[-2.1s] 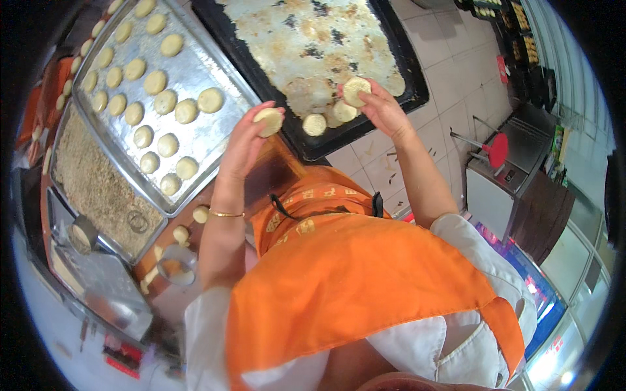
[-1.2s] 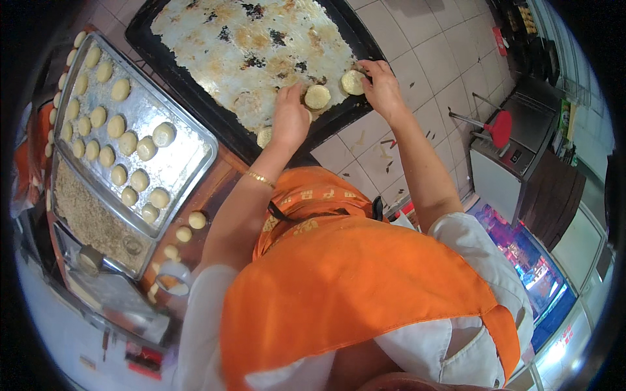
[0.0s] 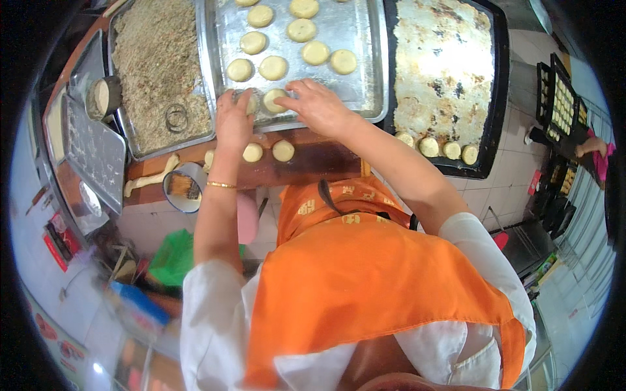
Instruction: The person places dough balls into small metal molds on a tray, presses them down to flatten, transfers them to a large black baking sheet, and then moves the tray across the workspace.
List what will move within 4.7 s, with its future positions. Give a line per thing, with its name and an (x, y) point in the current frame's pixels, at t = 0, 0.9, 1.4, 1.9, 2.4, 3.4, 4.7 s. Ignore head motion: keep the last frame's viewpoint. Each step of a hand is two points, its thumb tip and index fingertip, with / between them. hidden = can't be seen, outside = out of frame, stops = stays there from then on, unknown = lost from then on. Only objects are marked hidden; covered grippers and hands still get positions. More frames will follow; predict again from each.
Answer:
round dough piece: (248, 103) (313, 106) (405, 117) (403, 111) (409, 114) stops
round dough piece: (276, 100) (361, 96) (429, 116) (430, 116) (435, 119) stops
round dough piece: (273, 67) (273, 67) (273, 67) (273, 67) (274, 64) (399, 92) (456, 122)
round dough piece: (343, 62) (343, 62) (343, 62) (343, 62) (343, 61) (447, 99) (476, 129)
left hand: (248, 116)/(249, 91) (307, 108)/(319, 89) (408, 118)/(401, 110) (396, 131)/(405, 107) (289, 76)/(281, 49) (398, 93)/(396, 82) (303, 75)/(293, 50)
right hand: (298, 109)/(282, 101) (374, 99)/(353, 76) (425, 113)/(429, 104) (426, 120)/(434, 106) (348, 74)/(343, 53) (446, 99)/(447, 92) (395, 94)/(399, 75)

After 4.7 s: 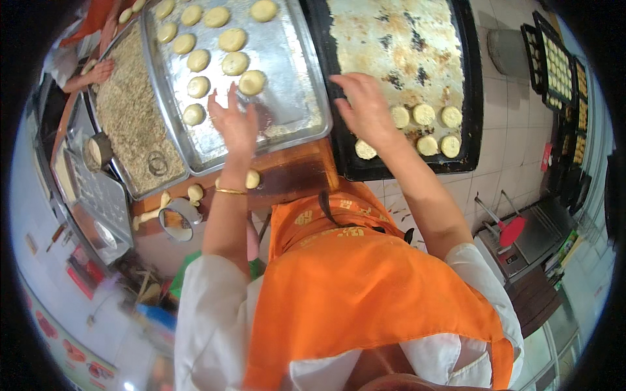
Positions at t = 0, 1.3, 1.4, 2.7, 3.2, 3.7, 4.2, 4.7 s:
round dough piece: (194, 114) (306, 92) (328, 88) (365, 85) stops
round dough piece: (252, 82) (358, 73) (378, 70) (403, 88) stops
round dough piece: (199, 87) (199, 87) (199, 87) (201, 84) (203, 117) (348, 80) (427, 81) (427, 77)
round dough piece: (235, 64) (235, 64) (235, 64) (231, 64) (232, 92) (415, 55) (447, 85) (450, 85)
left hand: (251, 104)/(233, 84) (308, 94)/(310, 82) (326, 90)/(327, 80) (216, 90)/(207, 71) (212, 120)/(203, 104) (351, 83)/(348, 71) (426, 85)/(415, 68) (398, 100)/(401, 75)
right hand: (340, 101)/(336, 81) (355, 76)/(349, 64) (371, 74)/(368, 63) (255, 71)/(237, 56) (241, 98)/(226, 88) (411, 57)/(412, 46) (443, 84)/(453, 79) (426, 87)/(433, 64)

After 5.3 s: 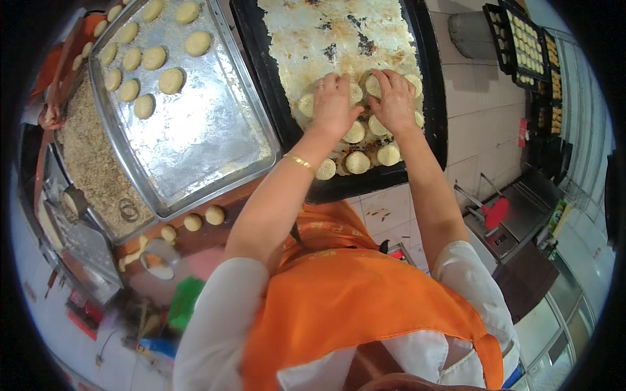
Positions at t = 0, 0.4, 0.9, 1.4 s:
round dough piece: (144, 106) (144, 106) (147, 106) (169, 133)
round dough piece: (171, 80) (171, 80) (180, 82) (201, 96)
left hand: (356, 106)/(345, 80) (205, 128)/(181, 109) (162, 105)/(154, 90) (160, 132)/(165, 121)
right hand: (377, 95)/(376, 70) (279, 95)/(270, 71) (184, 86)/(168, 78) (199, 103)/(196, 88)

